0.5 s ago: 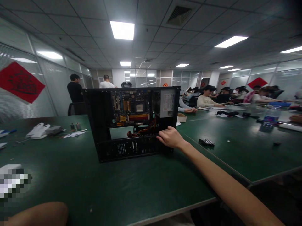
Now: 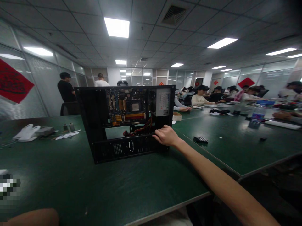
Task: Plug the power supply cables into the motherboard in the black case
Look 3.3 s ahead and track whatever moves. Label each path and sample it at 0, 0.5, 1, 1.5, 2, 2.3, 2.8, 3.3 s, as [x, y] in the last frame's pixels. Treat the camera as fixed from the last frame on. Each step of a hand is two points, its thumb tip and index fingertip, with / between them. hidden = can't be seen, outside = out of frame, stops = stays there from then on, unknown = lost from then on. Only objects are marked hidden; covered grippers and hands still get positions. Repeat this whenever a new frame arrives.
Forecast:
multicolored power supply cable bundle: [137, 132] [137, 132] [137, 132] [132, 130] [129, 126] [131, 124] [125, 120] [126, 115]
right hand: [153, 135]/[158, 135] [153, 136]/[157, 135] [154, 136]/[158, 136] [132, 134]/[134, 131] [125, 130]/[126, 130] [128, 117]/[130, 119] [119, 122]/[124, 127] [122, 114]/[126, 121]

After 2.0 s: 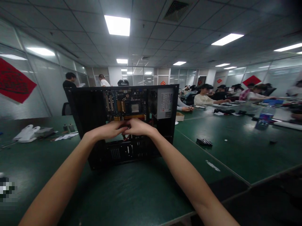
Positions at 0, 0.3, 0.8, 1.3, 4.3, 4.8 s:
multicolored power supply cable bundle: [128, 129] [130, 127] [123, 122] [124, 117] [134, 130] [135, 130]
left hand: [127, 129]/[130, 126] [129, 133]/[132, 123] [121, 128]/[124, 119] [120, 120]/[122, 111] [131, 126]/[132, 127] [131, 127]/[132, 127]
right hand: [123, 133]/[124, 132] [126, 119]/[128, 121] [117, 125]/[122, 130] [120, 117]/[124, 124] [140, 129]/[139, 128] [139, 125]/[139, 124]

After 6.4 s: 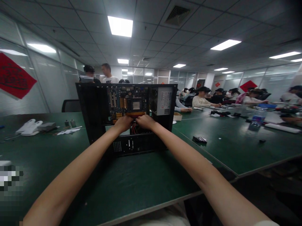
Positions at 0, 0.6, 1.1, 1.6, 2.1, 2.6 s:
left hand: [132, 123]/[133, 124] [133, 123]/[133, 125] [132, 123]/[132, 125] [132, 123]/[132, 125] [132, 123]/[132, 125] [134, 128]/[131, 132]
right hand: [139, 122]/[138, 122] [139, 122]/[139, 122] [142, 122]/[141, 123] [142, 123]/[141, 123] [142, 123]/[141, 123] [146, 126]/[149, 126]

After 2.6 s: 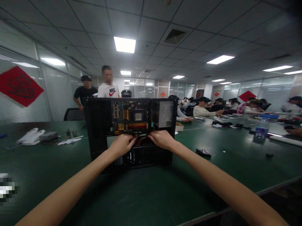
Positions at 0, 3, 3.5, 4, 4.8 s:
black computer case: [131, 132] hidden [107, 139] [120, 135] [128, 131]

